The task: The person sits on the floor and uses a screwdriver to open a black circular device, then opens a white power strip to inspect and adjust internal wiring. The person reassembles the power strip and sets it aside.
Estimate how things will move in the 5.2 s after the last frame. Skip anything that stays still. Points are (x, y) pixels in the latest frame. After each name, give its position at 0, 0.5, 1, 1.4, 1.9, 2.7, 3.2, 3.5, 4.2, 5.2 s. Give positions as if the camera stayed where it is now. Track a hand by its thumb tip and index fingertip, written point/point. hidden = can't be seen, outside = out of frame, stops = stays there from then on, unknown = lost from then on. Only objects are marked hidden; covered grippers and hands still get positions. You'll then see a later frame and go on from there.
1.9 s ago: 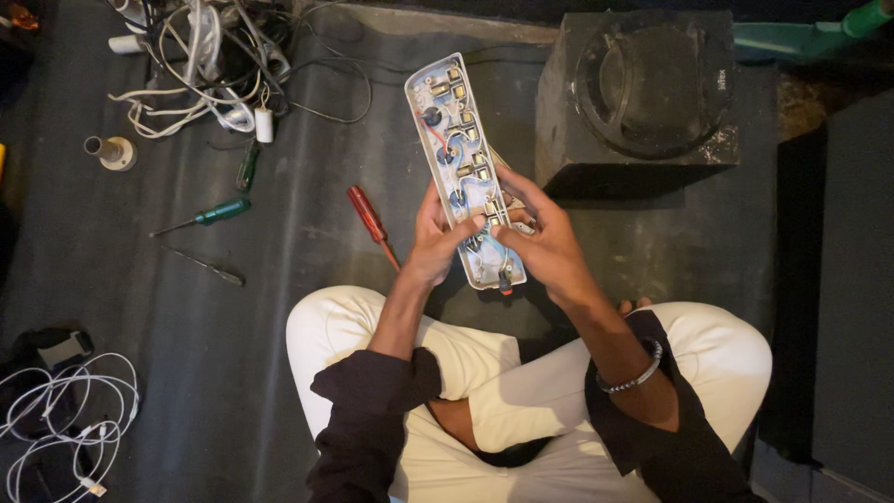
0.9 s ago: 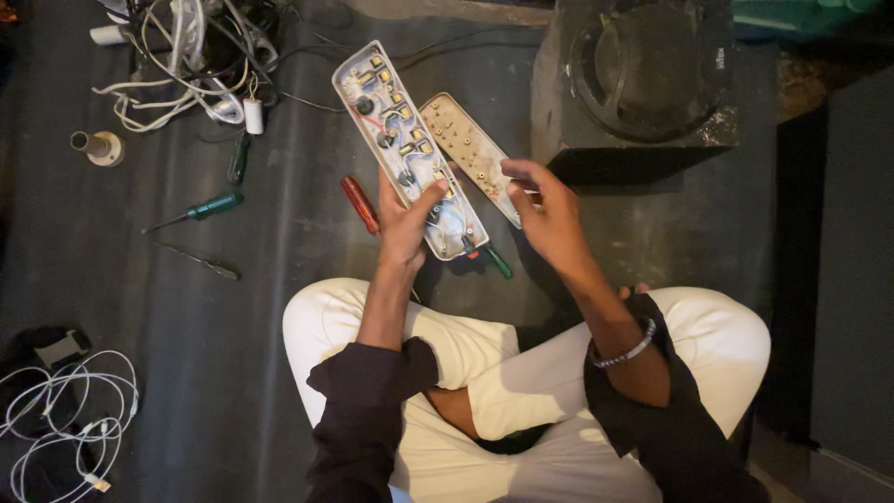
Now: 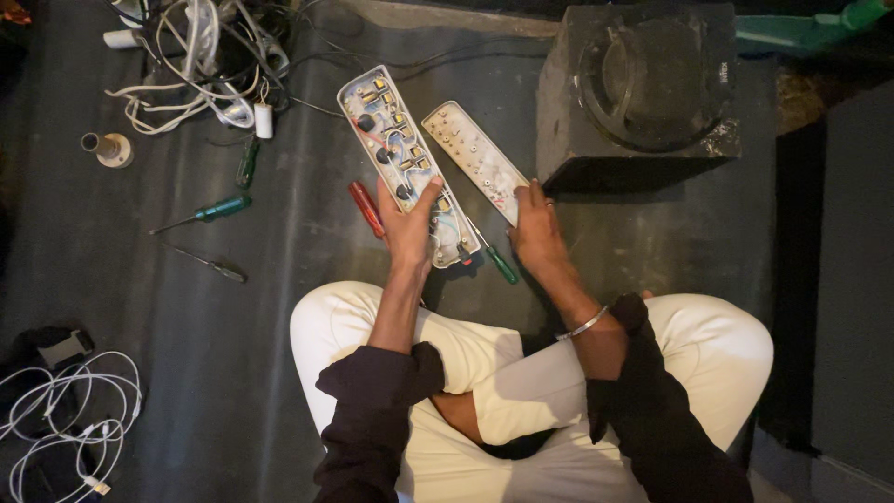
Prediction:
white power strip body with wiring: (408, 165) (414, 176) (399, 179) (408, 175) (437, 161) (434, 166) (431, 167) (431, 166) (435, 174) (459, 194)
white power strip back cover: (478, 159) (476, 204) (472, 152) (484, 185) (488, 182) (503, 150) (496, 134) (492, 137) (466, 163) (509, 173)
left hand: (438, 181)/(408, 161) (438, 187)/(414, 172) (421, 183)/(394, 171) (426, 178)/(406, 165) (400, 177)/(451, 158) (404, 181)/(462, 169) (399, 179)/(454, 164) (401, 178)/(456, 165) (437, 187)/(438, 154) (441, 181)/(460, 173)
right hand: (511, 231)/(517, 191) (517, 231)/(514, 213) (501, 229)/(516, 165) (499, 245)/(511, 182) (493, 229)/(517, 183) (550, 163)/(493, 175) (541, 165)/(495, 165) (528, 176)/(495, 172) (478, 228)/(496, 172) (497, 194)/(510, 198)

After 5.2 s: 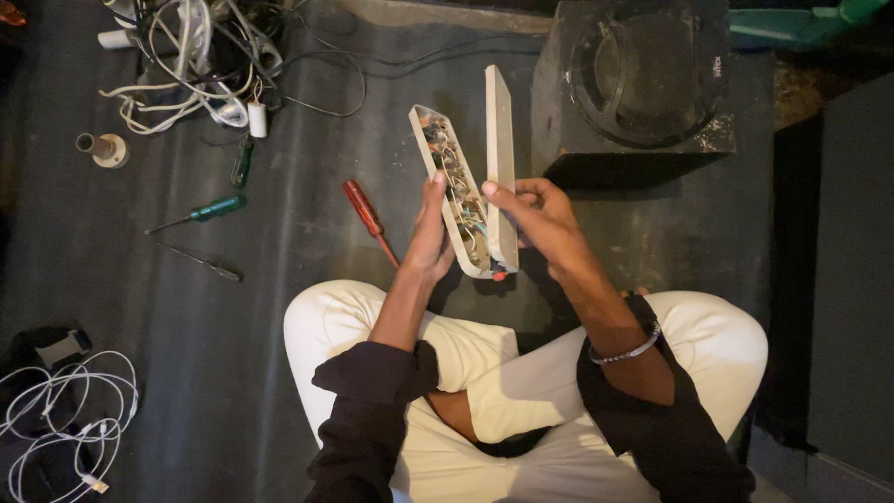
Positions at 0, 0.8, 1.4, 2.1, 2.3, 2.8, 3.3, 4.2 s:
white power strip body with wiring: (454, 190) (449, 185) (449, 187) (446, 187) (444, 184) (451, 185) (483, 191) (510, 209)
white power strip back cover: (501, 168) (480, 182) (474, 181) (469, 182) (468, 180) (468, 180) (500, 188) (531, 200)
left hand: (436, 177)/(455, 169) (447, 178)/(454, 166) (447, 177)/(458, 167) (450, 179)/(457, 165) (448, 179)/(458, 167) (472, 191)/(441, 159) (517, 239)/(466, 159) (511, 244)/(471, 196)
right hand: (492, 190)/(505, 194) (468, 215)/(504, 197) (464, 213)/(494, 195) (457, 224)/(486, 195) (458, 228)/(484, 195) (471, 231)/(477, 197) (510, 180)/(533, 128) (496, 216)/(518, 154)

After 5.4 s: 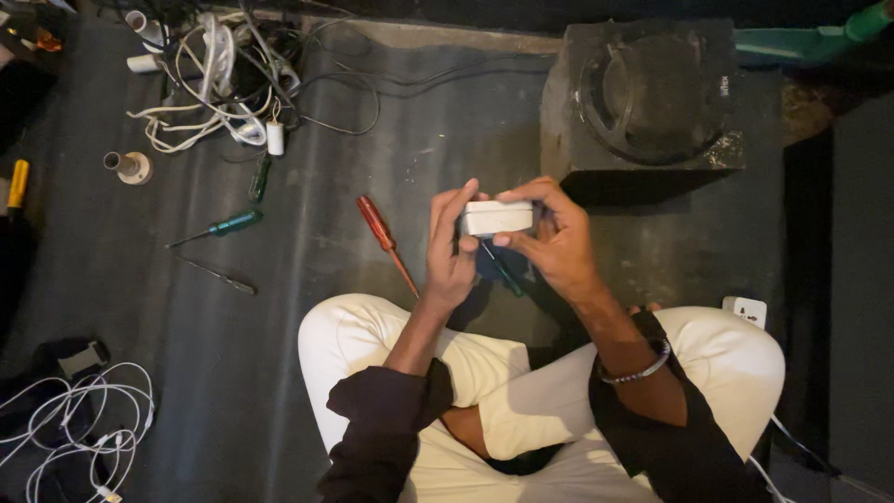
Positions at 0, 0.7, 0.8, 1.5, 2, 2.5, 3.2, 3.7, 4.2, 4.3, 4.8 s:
white power strip body with wiring: (497, 224) (498, 214) (499, 213) (506, 214) (507, 212) (498, 217) (502, 217) (510, 217) (527, 234) (528, 237) (526, 243)
white power strip back cover: (497, 208) (494, 199) (495, 199) (499, 201) (501, 199) (490, 204) (492, 205) (499, 205) (512, 221) (514, 224) (514, 236)
left hand: (475, 237)/(473, 185) (480, 221)/(476, 192) (481, 221)/(476, 192) (481, 223)/(496, 193) (485, 223)/(493, 193) (492, 237)/(484, 198) (510, 244)/(487, 200) (499, 232)/(491, 191) (522, 273)/(508, 189) (524, 263)/(511, 189) (545, 278)/(520, 188)
right hand: (495, 239)/(506, 196) (503, 220)/(503, 185) (504, 220)/(505, 186) (512, 216)/(512, 167) (519, 213)/(513, 164) (514, 212)/(503, 172) (508, 207)/(506, 168) (478, 235)/(511, 162) (523, 223)/(546, 160) (530, 210)/(551, 153) (534, 194)/(541, 156)

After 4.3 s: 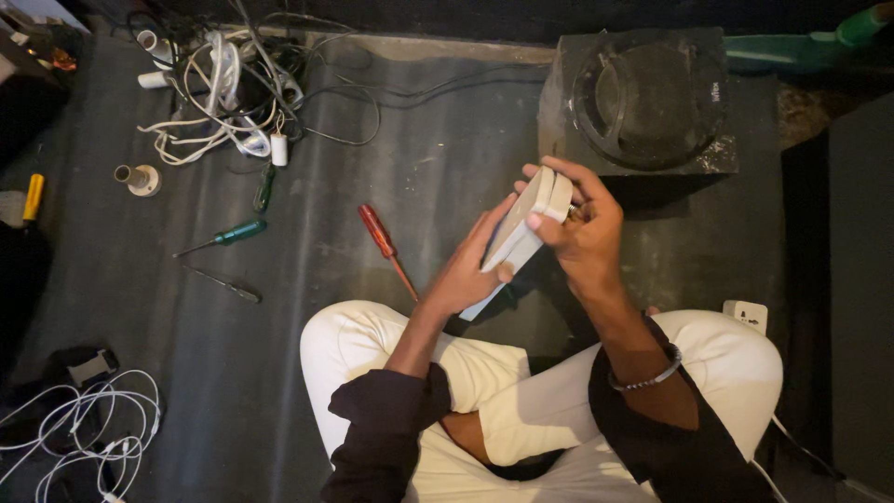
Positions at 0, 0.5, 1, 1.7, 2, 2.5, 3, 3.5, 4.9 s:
white power strip body with wiring: (527, 243) (525, 249) (541, 256) (539, 267) (537, 217) (556, 227) (555, 210) (578, 212) (560, 238)
white power strip back cover: (513, 231) (512, 242) (531, 245) (532, 254) (512, 217) (548, 208) (536, 195) (567, 193) (551, 221)
left hand: (523, 269)/(509, 196) (545, 283)/(518, 196) (530, 294)/(535, 217) (515, 297)/(537, 223) (508, 266)/(495, 189) (504, 266)/(484, 178) (519, 270)/(505, 200) (520, 276)/(518, 197) (499, 284)/(518, 213)
right hand: (528, 216)/(547, 161) (531, 201)/(537, 164) (595, 173)/(547, 209) (568, 183)/(560, 215) (515, 233)/(526, 167) (581, 196)/(595, 145) (497, 235)/(528, 169) (531, 220)/(560, 167) (573, 181)/(593, 175)

